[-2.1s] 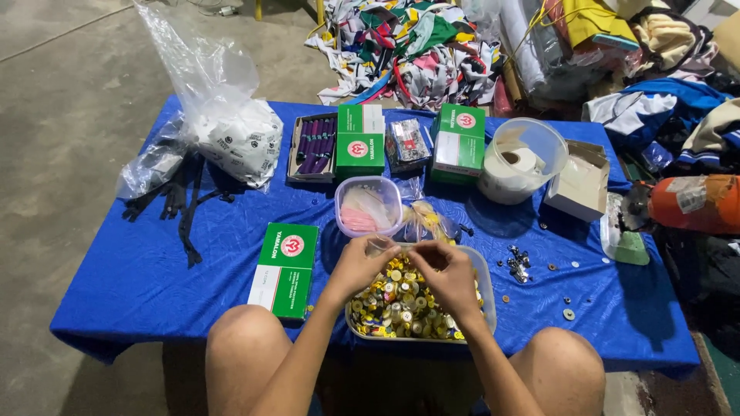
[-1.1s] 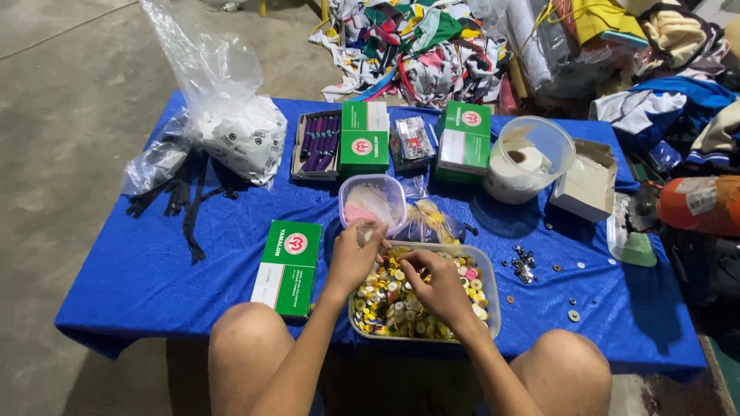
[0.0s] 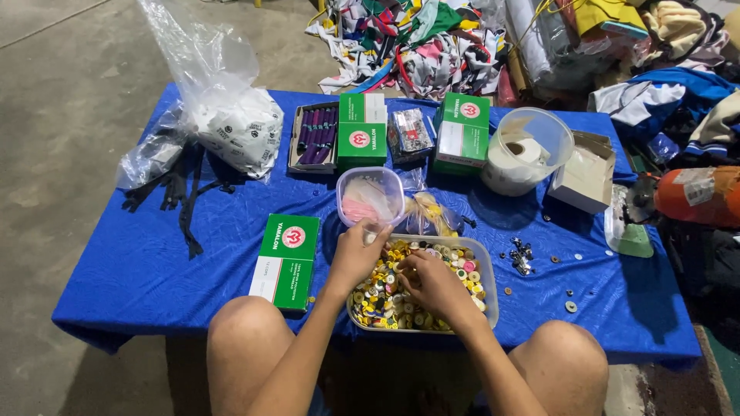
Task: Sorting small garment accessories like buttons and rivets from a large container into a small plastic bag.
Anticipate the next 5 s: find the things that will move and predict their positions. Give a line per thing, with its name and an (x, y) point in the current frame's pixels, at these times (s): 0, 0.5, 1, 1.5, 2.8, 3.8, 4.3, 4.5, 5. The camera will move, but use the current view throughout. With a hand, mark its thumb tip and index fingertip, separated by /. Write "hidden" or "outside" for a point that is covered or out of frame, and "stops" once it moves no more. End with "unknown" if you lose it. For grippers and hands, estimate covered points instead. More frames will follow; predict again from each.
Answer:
small clear plastic bag: (371, 235) (374, 238) (387, 253) (380, 247) (353, 224) (361, 228) (382, 243) stops
left hand: (393, 229)/(386, 233) (396, 235)/(390, 240) (399, 256)/(391, 250) (398, 252)/(391, 246) (373, 213)/(373, 216) (382, 221)/(378, 222) (394, 246)/(392, 237) stops
right hand: (398, 278)/(400, 271) (414, 283)/(408, 268) (396, 275)/(399, 268) (398, 264)/(395, 249) (373, 281)/(369, 270) (374, 276)/(373, 269) (404, 254)/(398, 242) (404, 254)/(399, 241) (405, 253)/(404, 245)

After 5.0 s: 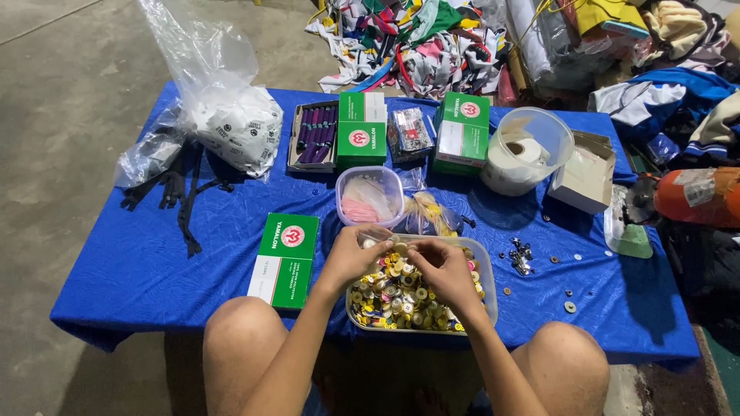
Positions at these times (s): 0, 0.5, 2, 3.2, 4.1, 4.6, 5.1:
small clear plastic bag: (380, 243) (382, 247) (379, 251) (383, 257) (384, 251) (390, 254) (395, 254)
left hand: (394, 246)/(395, 234) (398, 250)/(400, 236) (389, 258)/(383, 251) (386, 267)/(389, 259) (387, 253)/(391, 253) (391, 257)/(396, 257) (401, 262)/(404, 256)
right hand: (404, 253)/(403, 244) (401, 253)/(402, 245) (404, 271)/(408, 266) (419, 273)/(411, 263) (413, 259)/(412, 251) (409, 261)/(410, 258) (409, 264)/(409, 260)

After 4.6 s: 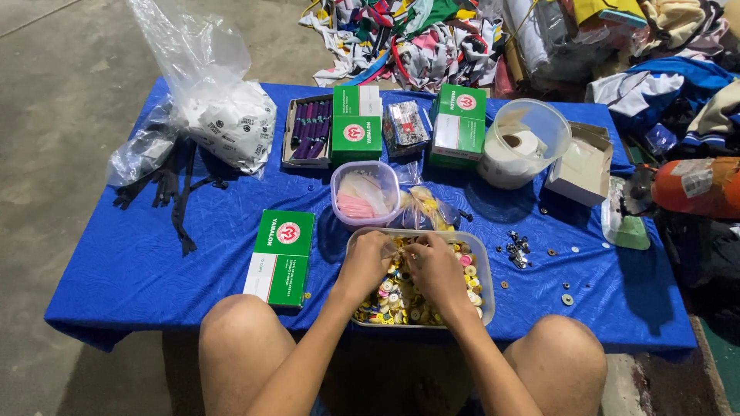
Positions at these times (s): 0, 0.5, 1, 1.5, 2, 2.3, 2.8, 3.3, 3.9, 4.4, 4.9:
small clear plastic bag: (386, 250) (391, 249) (394, 247) (393, 246) (384, 242) (384, 238) (384, 239) (392, 248) (395, 250) (380, 224) (387, 239)
left hand: (387, 252)/(392, 252) (397, 257)/(400, 251) (396, 251)/(398, 248) (403, 248)/(398, 240) (399, 246)/(395, 238) (399, 243)/(396, 233) (396, 236)/(397, 231) (398, 267)/(406, 252) (406, 266)/(403, 253) (384, 224)/(388, 231) (405, 256)/(387, 245)
right hand: (405, 256)/(406, 253) (406, 259)/(405, 255) (407, 258)/(406, 254) (407, 259)/(408, 255) (408, 250)/(405, 245) (406, 243)/(403, 235) (401, 242)/(404, 239) (396, 255)/(394, 243) (407, 240)/(403, 242) (409, 262)/(407, 252) (405, 267)/(400, 261)

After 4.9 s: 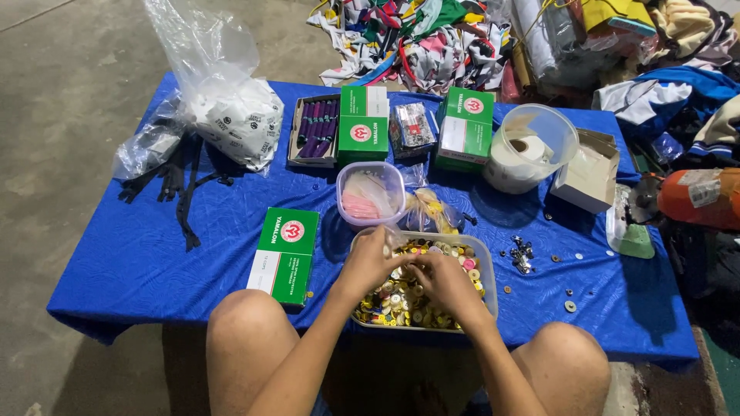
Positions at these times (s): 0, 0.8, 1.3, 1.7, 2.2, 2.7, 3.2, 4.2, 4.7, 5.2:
small clear plastic bag: (392, 240) (401, 251) (394, 240) (396, 237) (402, 241) (385, 244) (383, 237) (366, 226) (387, 238) (390, 236)
left hand: (410, 258)/(392, 246) (402, 264)/(404, 254) (406, 251)/(400, 243) (413, 249)/(402, 239) (408, 258)/(407, 235) (387, 254)/(377, 244) (393, 251)/(390, 236) (376, 231)/(373, 221) (398, 249)/(395, 237) (406, 245)/(402, 235)
right hand: (410, 269)/(405, 263) (422, 272)/(410, 259) (418, 256)/(411, 243) (418, 243)/(421, 236) (419, 245)/(408, 227) (387, 270)/(390, 261) (400, 257)/(396, 250) (375, 262)/(368, 254) (404, 251)/(405, 241) (407, 248)/(410, 242)

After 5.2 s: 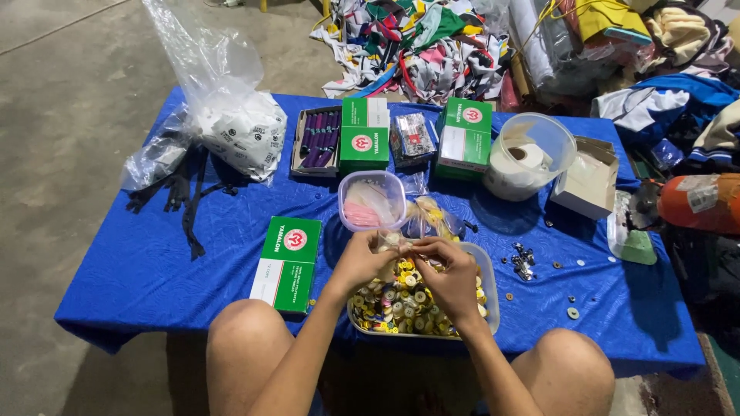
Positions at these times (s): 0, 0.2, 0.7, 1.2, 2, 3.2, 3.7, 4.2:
small clear plastic bag: (391, 243) (389, 242) (397, 245) (402, 253) (395, 245) (376, 244) (366, 234) (354, 231)
left hand: (407, 252)/(402, 242) (407, 252)/(406, 240) (413, 262)/(416, 242) (402, 264)/(405, 250) (412, 254)/(408, 243) (380, 215)/(384, 231) (377, 212)/(382, 222) (353, 204)/(353, 200)
right hand: (408, 254)/(410, 249) (412, 252)/(412, 249) (419, 248)/(421, 238) (415, 249)/(410, 241) (427, 239)/(417, 240) (374, 281)/(381, 264) (364, 275)/(372, 280) (370, 288)/(374, 288)

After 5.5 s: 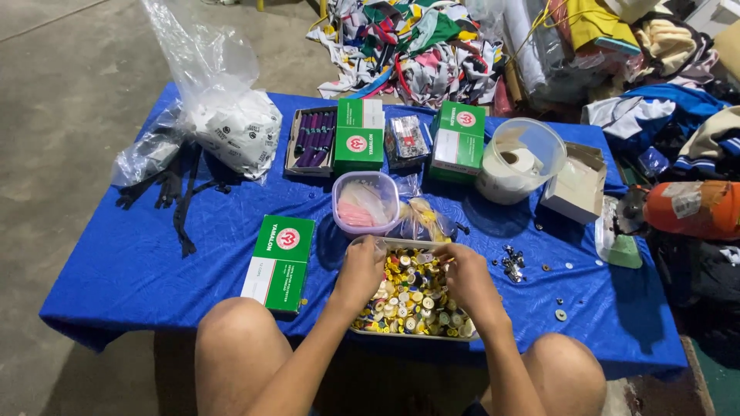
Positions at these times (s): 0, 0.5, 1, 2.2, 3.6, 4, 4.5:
left hand: (378, 255)/(376, 252) (394, 256)/(390, 259) (396, 263)/(395, 256) (386, 254)/(395, 250) (399, 262)/(399, 255) (399, 261)/(396, 252) (390, 261)/(398, 250)
right hand: (453, 263)/(434, 251) (422, 273)/(407, 258) (404, 271)/(401, 253) (396, 283)/(402, 258) (405, 265)/(400, 253) (405, 271)/(400, 260) (389, 308)/(393, 273)

